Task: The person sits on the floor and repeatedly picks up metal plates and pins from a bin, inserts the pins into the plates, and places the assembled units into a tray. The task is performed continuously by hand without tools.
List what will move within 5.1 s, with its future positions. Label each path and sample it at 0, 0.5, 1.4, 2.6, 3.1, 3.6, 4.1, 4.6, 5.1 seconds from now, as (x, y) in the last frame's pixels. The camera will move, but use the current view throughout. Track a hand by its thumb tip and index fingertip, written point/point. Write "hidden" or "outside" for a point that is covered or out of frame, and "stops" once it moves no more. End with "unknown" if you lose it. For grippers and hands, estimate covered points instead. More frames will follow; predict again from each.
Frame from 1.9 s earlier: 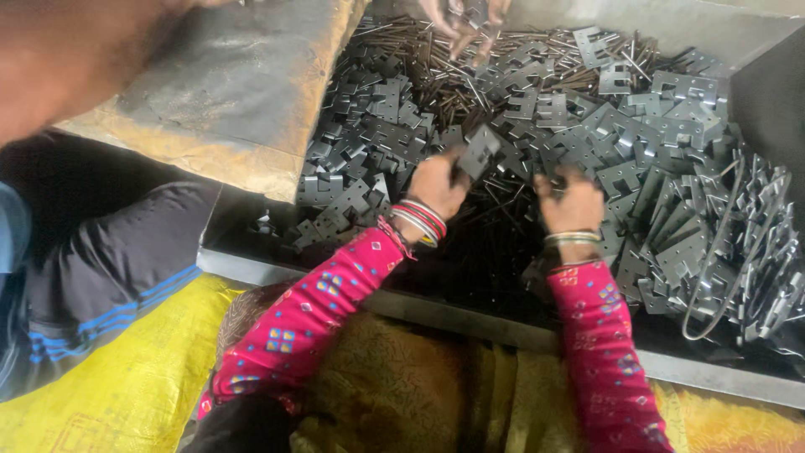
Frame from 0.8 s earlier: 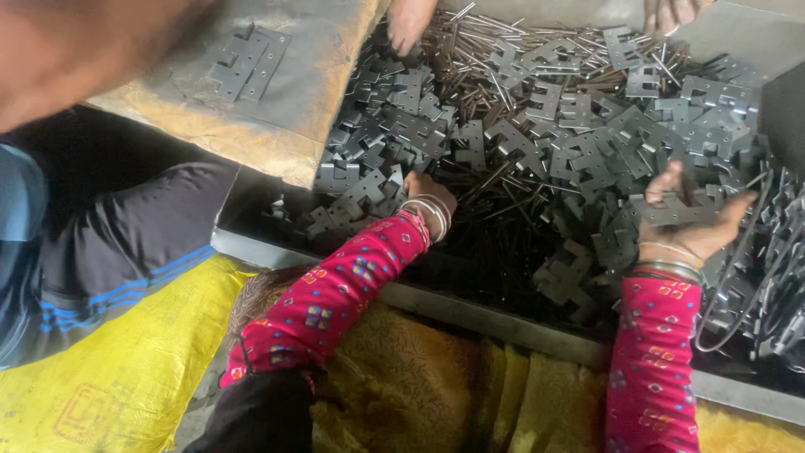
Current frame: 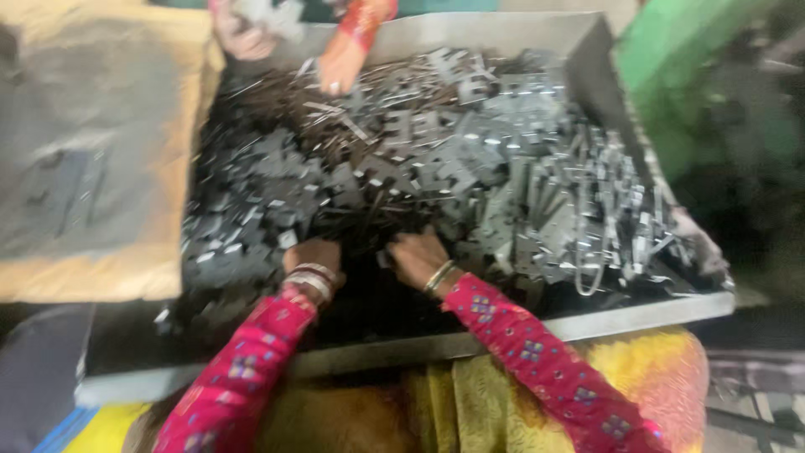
notched steel hinge plate: (387, 258) (481, 210) (391, 216) (100, 188) stops
notched steel hinge plate: hidden (345, 186) (382, 213) (74, 190) stops
notched steel hinge plate: hidden hidden hidden (469, 197) (343, 257) (370, 225) (411, 224) (363, 216) (169, 173)
notched steel hinge plate: hidden hidden hidden hidden hidden (272, 197) (307, 188) (356, 213) (178, 169)
left hand: (329, 269)/(323, 266) (331, 201)/(338, 181) (387, 234)/(376, 214) (274, 235)/(272, 231) (279, 215)/(271, 211) (309, 217)/(302, 215) (325, 203)/(323, 174) (362, 206)/(364, 196) (228, 180)/(229, 154)
right hand: (396, 261)/(398, 256) (489, 176)/(476, 181) (402, 218)/(403, 208) (493, 148)/(481, 162) (371, 251)/(362, 240) (375, 231)/(381, 225) (422, 190)/(410, 187) (448, 177)/(468, 167) (470, 173)/(485, 168)

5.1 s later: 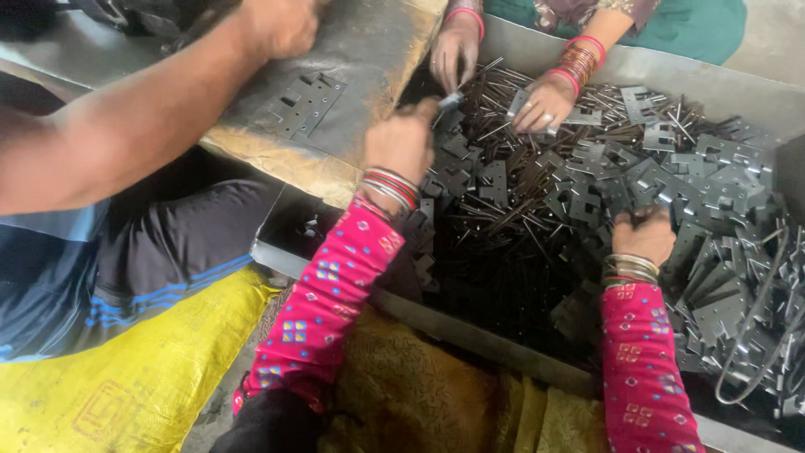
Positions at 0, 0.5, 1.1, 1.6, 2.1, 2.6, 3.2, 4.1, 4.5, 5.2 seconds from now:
notched steel hinge plate: (447, 108) (389, 99) (314, 88) (314, 88) (314, 88) (314, 88) (314, 88) hidden hidden hidden
notched steel hinge plate: (443, 108) (379, 98) (299, 86) (299, 86) (299, 86) (299, 86) (299, 86) hidden hidden hidden
notched steel hinge plate: hidden (639, 219) (607, 214) (517, 229) (614, 227) (530, 188) (451, 157) (290, 93) stops
notched steel hinge plate: hidden hidden hidden (452, 221) (502, 157) (524, 188) (443, 155) (281, 90) stops
notched steel hinge plate: hidden hidden hidden hidden hidden hidden hidden (657, 179) (633, 210) (560, 234)
notched steel hinge plate: hidden hidden hidden hidden hidden hidden hidden (501, 277) (523, 227) (533, 198)
left hand: (416, 135)/(427, 113) (367, 72)/(352, 64) (432, 193)/(432, 197) (461, 211)/(464, 203) (486, 169)/(500, 149) (504, 209)/(501, 196) (360, 94)/(351, 59) (484, 273)/(482, 265) (512, 221)/(508, 214) (528, 206)/(518, 190)
right hand: (623, 216)/(643, 217) (643, 201)/(645, 201) (593, 204)/(588, 205) (523, 246)/(516, 226) (631, 198)/(612, 199) (545, 221)/(555, 216) (568, 229)/(585, 206) (683, 198)/(679, 194) (607, 209)/(597, 198) (569, 206)/(545, 207)

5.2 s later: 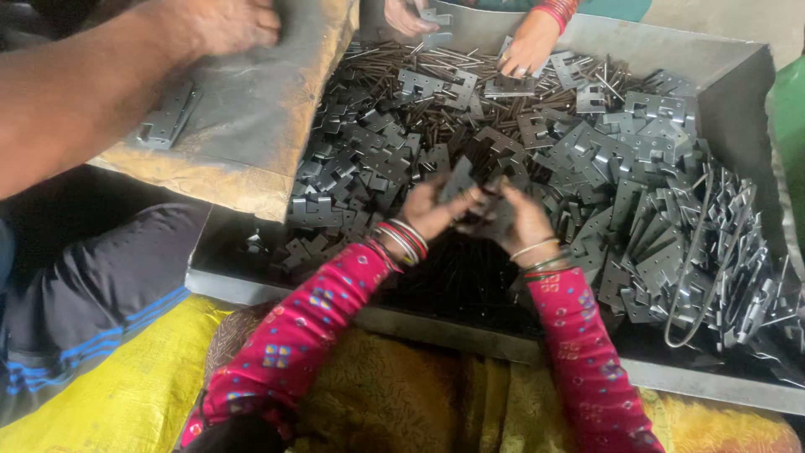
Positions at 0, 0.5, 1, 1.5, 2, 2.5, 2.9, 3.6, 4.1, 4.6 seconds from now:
notched steel hinge plate: (493, 216) (289, 85) (174, 117) (174, 117) (174, 117) (174, 117) hidden hidden hidden hidden
notched steel hinge plate: (458, 185) (285, 86) (163, 115) (163, 115) (163, 115) (163, 115) hidden hidden hidden hidden
notched steel hinge plate: hidden hidden (522, 194) (520, 197) (522, 187) (471, 212) (404, 111) (222, 115) stops
notched steel hinge plate: hidden hidden hidden hidden (423, 187) (466, 210) (399, 112) (203, 115) stops
notched steel hinge plate: hidden hidden hidden hidden hidden hidden hidden (521, 171) (542, 189) (485, 191)
left hand: (466, 191)/(456, 176) (295, 123)/(293, 96) (406, 179)/(396, 171) (390, 228)/(386, 224) (408, 161)/(410, 159) (468, 222)/(459, 195) (380, 147)/(386, 116) (395, 195)/(390, 192) (379, 185)/(373, 179) (417, 150)/(412, 148)
right hand: (507, 185)/(486, 188) (526, 223)/(552, 209) (519, 187)/(522, 193) (499, 199)/(507, 201) (505, 197)/(506, 192) (480, 194)/(460, 197) (529, 199)/(548, 195) (556, 170)/(556, 166) (531, 176)/(523, 178) (480, 205)/(482, 184)

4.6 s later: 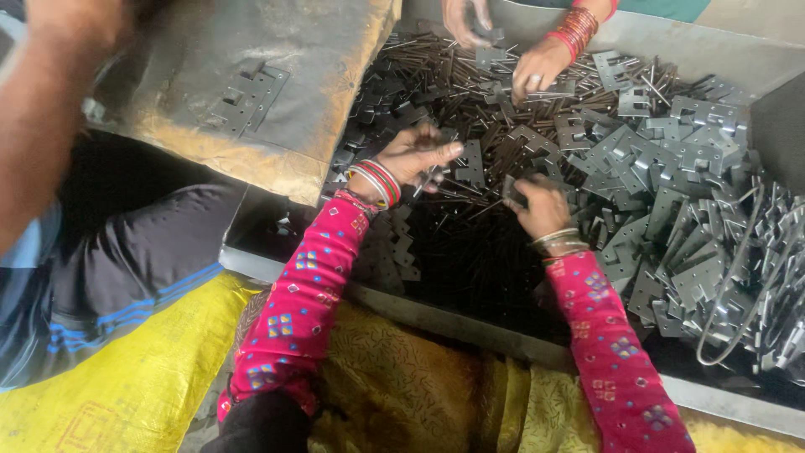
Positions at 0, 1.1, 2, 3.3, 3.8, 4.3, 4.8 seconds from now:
notched steel hinge plate: (516, 191) (386, 72) (278, 93) hidden hidden hidden hidden
notched steel hinge plate: (435, 161) (380, 74) (250, 89) hidden hidden hidden hidden
notched steel hinge plate: hidden hidden (593, 190) (496, 196) (286, 72) (276, 99) (276, 99)
notched steel hinge plate: hidden hidden hidden (490, 194) (276, 72) (263, 96) (263, 96)
left hand: (455, 145)/(448, 142) (365, 110)/(371, 81) (434, 160)/(432, 160) (492, 209)/(484, 182) (279, 81)/(269, 54) (410, 219)/(408, 212) (450, 190)/(451, 180)
right hand: (511, 204)/(515, 184) (555, 203)/(577, 204) (597, 169)/(578, 170) (513, 184)/(494, 187) (543, 202)/(557, 198) (548, 200)/(557, 188) (635, 166)/(630, 166)

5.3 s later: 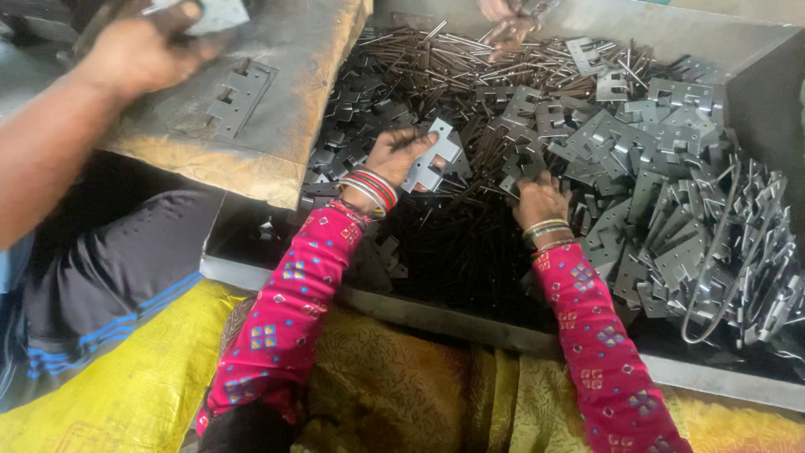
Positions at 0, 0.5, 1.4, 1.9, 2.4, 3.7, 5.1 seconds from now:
notched steel hinge plate: (522, 180) (556, 194) (313, 52) (254, 86) (254, 86) (254, 86) hidden
notched steel hinge plate: (431, 156) (426, 145) (305, 55) (235, 84) (235, 84) (235, 84) hidden
notched steel hinge plate: hidden hidden hidden (557, 161) (561, 177) (460, 171) (242, 76)
notched steel hinge plate: hidden hidden hidden hidden (418, 139) (453, 172) (230, 75)
left hand: (433, 142)/(438, 146) (428, 126)/(432, 132) (301, 99)/(300, 64) (410, 167)/(404, 164) (423, 173)/(421, 147) (447, 187)/(447, 165) (425, 156)/(415, 152)
right hand: (509, 193)/(527, 184) (564, 164)/(554, 162) (557, 164)/(565, 162) (584, 163)/(582, 153) (539, 174)/(538, 168) (528, 195)/(530, 172) (520, 200)/(536, 194)

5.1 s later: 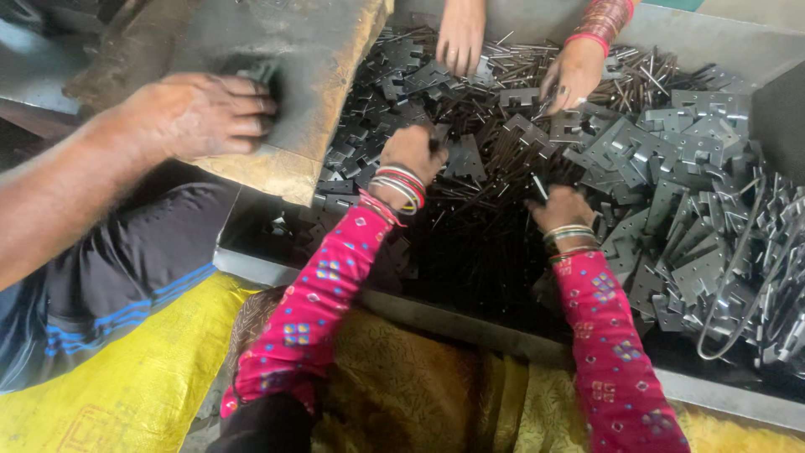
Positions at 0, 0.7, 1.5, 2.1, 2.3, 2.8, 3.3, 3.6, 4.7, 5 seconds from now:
notched steel hinge plate: (541, 189) (496, 195) (276, 59) (281, 100) stops
notched steel hinge plate: (436, 136) (490, 193) (268, 60) (267, 96) stops
notched steel hinge plate: hidden hidden hidden hidden hidden (468, 205) (479, 205) (487, 178) (396, 80) (242, 69)
notched steel hinge plate: hidden hidden hidden hidden hidden hidden (691, 227) (605, 216) (402, 78) (250, 68)
left hand: (438, 154)/(427, 150) (491, 205)/(486, 180) (289, 88)/(274, 58) (429, 232)/(428, 227) (424, 238)/(422, 231) (466, 190)/(471, 182) (473, 200)/(477, 179) (470, 186)/(480, 158) (369, 126)/(376, 103) (243, 82)/(225, 52)
right hand: (532, 201)/(549, 195) (517, 174)/(491, 183) (566, 233)/(578, 223) (569, 199)/(580, 199) (659, 185)/(663, 188) (589, 255)/(610, 242) (741, 220)/(690, 216) (578, 233)/(569, 214) (557, 255)/(573, 252) (576, 262)/(586, 250)

